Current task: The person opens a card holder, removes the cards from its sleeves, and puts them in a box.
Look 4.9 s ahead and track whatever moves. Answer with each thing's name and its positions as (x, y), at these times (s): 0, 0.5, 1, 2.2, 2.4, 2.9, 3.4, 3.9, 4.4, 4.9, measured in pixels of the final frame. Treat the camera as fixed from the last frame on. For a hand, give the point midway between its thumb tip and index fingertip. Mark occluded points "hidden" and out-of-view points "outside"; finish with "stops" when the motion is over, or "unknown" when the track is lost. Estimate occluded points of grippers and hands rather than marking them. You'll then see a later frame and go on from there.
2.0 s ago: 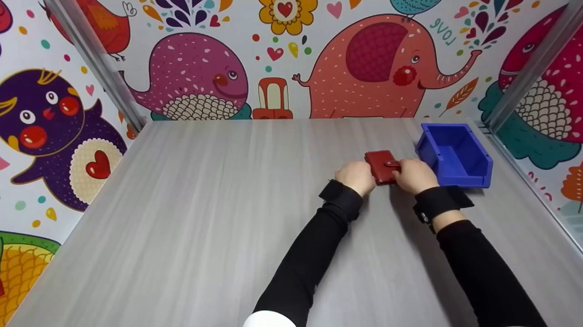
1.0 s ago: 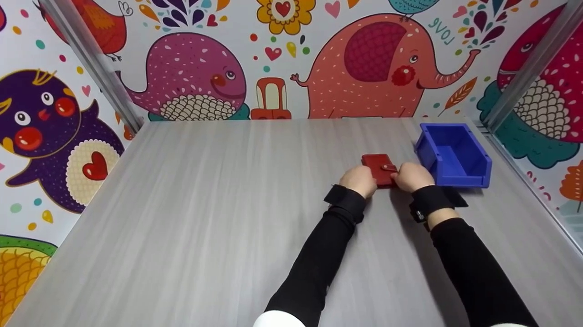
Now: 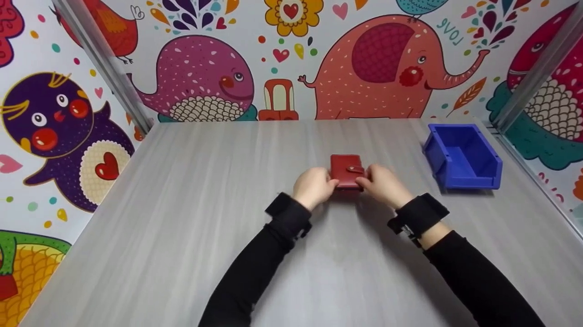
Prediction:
red leather card holder: (346, 172) (327, 188) (328, 197) stops
left hand: (334, 187) (314, 205) (315, 213) stops
right hand: (361, 184) (342, 199) (343, 209) (343, 200) (337, 198) (333, 200) (336, 198) (339, 198) (342, 196) (355, 193)

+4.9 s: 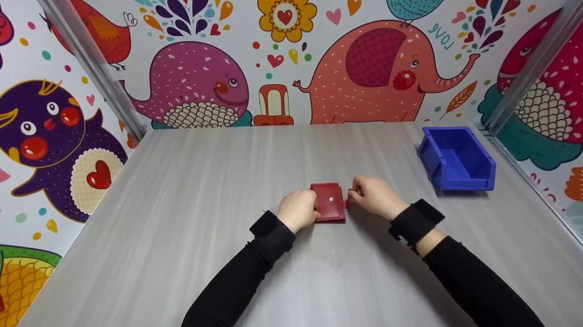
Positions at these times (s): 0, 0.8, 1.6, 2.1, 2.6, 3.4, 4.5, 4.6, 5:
red leather card holder: (328, 203) (328, 202) (328, 203) (328, 203) (329, 203) (327, 195) (325, 191) stops
left hand: (316, 217) (316, 217) (316, 217) (317, 217) (316, 216) (341, 219) stops
right hand: (352, 197) (360, 201) (363, 205) stops

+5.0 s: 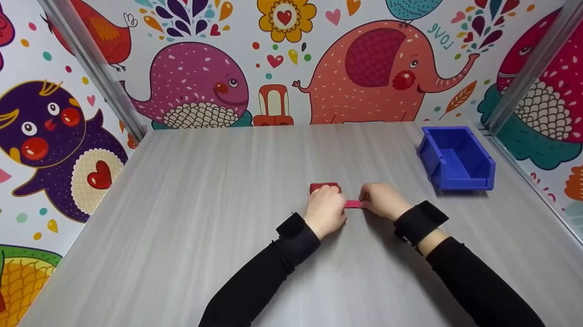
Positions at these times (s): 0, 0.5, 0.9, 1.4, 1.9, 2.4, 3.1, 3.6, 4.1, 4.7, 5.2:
red leather card holder: (325, 191) (322, 192) (322, 192) (325, 187) (329, 203) (321, 202) (316, 202) stops
left hand: (341, 215) (344, 216) (344, 218) (339, 213) (322, 204) (299, 204) (286, 210) (282, 215) stops

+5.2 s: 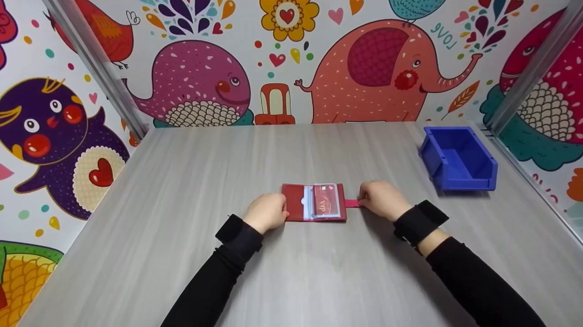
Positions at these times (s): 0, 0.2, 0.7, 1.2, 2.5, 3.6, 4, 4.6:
left hand: (285, 217) (284, 218) (285, 218) (284, 218) (293, 208) (310, 205) stops
right hand: (361, 205) (356, 202) (340, 202) (335, 203) (334, 206) stops

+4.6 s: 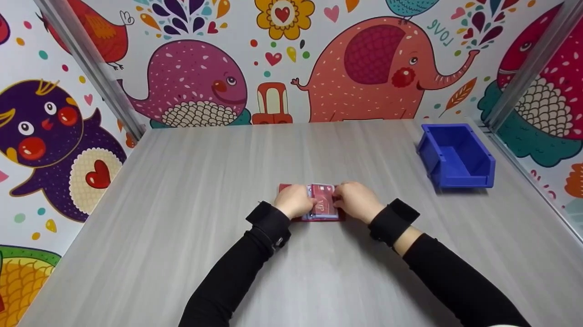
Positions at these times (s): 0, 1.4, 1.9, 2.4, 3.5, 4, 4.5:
red VIP card: (322, 201) (315, 200) (306, 198) (302, 196) (313, 186) (318, 187) (321, 187)
left hand: (312, 205) (305, 207) (295, 207) (291, 204) (302, 196) (308, 197) (309, 198)

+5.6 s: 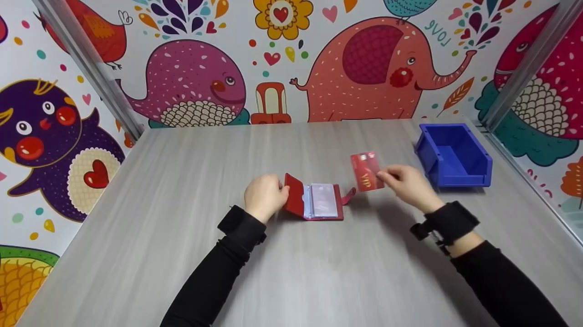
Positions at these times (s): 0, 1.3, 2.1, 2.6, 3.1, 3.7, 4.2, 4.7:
red VIP card: (367, 172) (467, 151) (449, 169) stops
right hand: (380, 182) (478, 161) (465, 155) (430, 155) (386, 169) (348, 187) (333, 203) (335, 206)

